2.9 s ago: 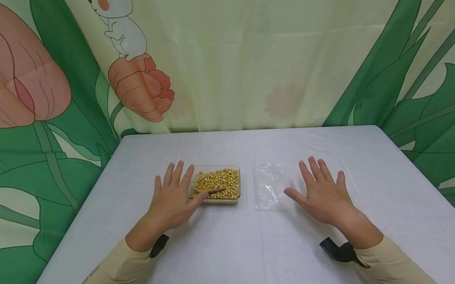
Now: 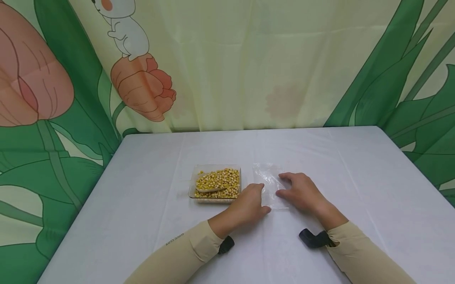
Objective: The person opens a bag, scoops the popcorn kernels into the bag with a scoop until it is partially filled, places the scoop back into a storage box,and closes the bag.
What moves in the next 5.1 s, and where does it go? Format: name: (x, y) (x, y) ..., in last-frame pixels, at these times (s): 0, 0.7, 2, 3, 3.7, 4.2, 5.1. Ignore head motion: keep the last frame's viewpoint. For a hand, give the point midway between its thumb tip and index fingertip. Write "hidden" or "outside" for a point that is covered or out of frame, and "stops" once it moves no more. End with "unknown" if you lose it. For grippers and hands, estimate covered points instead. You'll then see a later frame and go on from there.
clear plastic zip bag: (271, 186) (274, 188) (273, 168) (280, 174) (270, 170) (268, 170) (271, 173)
left hand: (268, 197) (268, 185) (256, 158) (270, 182) (274, 186) (276, 188) (273, 184)
right hand: (282, 183) (288, 175) (288, 172) (297, 161) (275, 177) (274, 176) (278, 178)

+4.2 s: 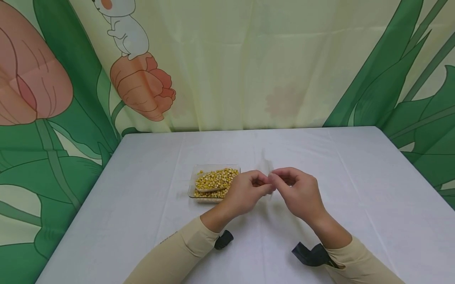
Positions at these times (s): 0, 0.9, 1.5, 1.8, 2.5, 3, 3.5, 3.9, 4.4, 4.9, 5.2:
clear plastic zip bag: (268, 170) (271, 172) (276, 171) (277, 171) (273, 175) (274, 173) (274, 171) (274, 173) (274, 179) stops
left hand: (276, 187) (273, 183) (270, 182) (269, 182) (261, 181) (259, 181) (258, 183) (260, 181) (260, 178) (262, 180) (261, 182)
right hand: (274, 176) (278, 177) (280, 177) (281, 178) (293, 177) (297, 176) (298, 178) (293, 175) (282, 179) (285, 176) (285, 176)

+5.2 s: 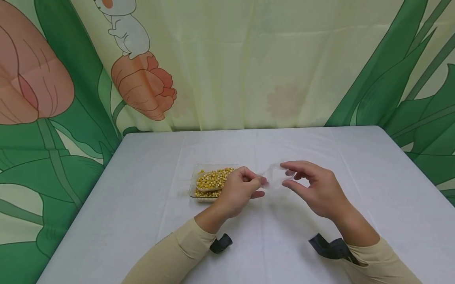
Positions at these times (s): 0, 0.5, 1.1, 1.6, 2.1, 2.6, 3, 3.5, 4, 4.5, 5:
clear plastic zip bag: (277, 181) (274, 184) (271, 183) (269, 181) (265, 180) (262, 179) stops
left hand: (263, 182) (260, 184) (257, 182) (252, 174) (231, 183) (209, 182) (185, 176) (186, 183) (187, 186) (185, 185) (182, 182)
right hand: (286, 176) (284, 183) (282, 180) (278, 177) (272, 175) (267, 172) (265, 173) stops

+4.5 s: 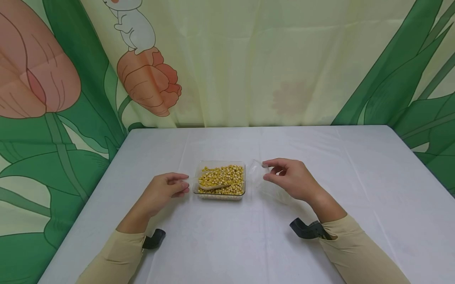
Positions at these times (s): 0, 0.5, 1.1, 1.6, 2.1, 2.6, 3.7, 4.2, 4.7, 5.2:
translucent plastic scoop: (209, 181) (206, 180) (204, 180) (200, 179) (198, 178) (203, 176) (225, 170) (232, 171) (234, 173) (235, 174)
left hand: (188, 182) (185, 179) (182, 177) (178, 176) (176, 176) (181, 176) (200, 171) (209, 170) (215, 171) (217, 170)

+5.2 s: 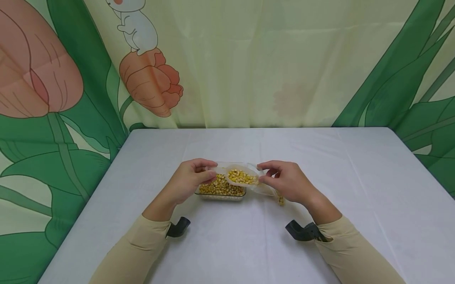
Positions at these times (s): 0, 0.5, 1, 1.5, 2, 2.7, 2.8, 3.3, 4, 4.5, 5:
translucent plastic scoop: (237, 174) (238, 173) (237, 170) (233, 169) (221, 169) (200, 171) (199, 172) (202, 174) (206, 176) (210, 179) (213, 181)
left hand: (218, 171) (220, 168) (219, 165) (213, 165) (199, 163) (179, 164) (179, 164) (184, 164) (191, 171) (196, 177) (198, 178)

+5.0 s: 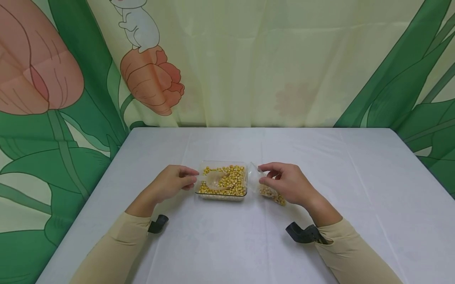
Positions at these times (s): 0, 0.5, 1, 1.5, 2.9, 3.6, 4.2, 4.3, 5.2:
translucent plastic scoop: (214, 181) (213, 181) (212, 180) (215, 177) (226, 176) (232, 175) (235, 174) (235, 174) (234, 170)
left hand: (198, 177) (196, 179) (194, 179) (194, 177) (202, 173) (209, 172) (213, 169) stops

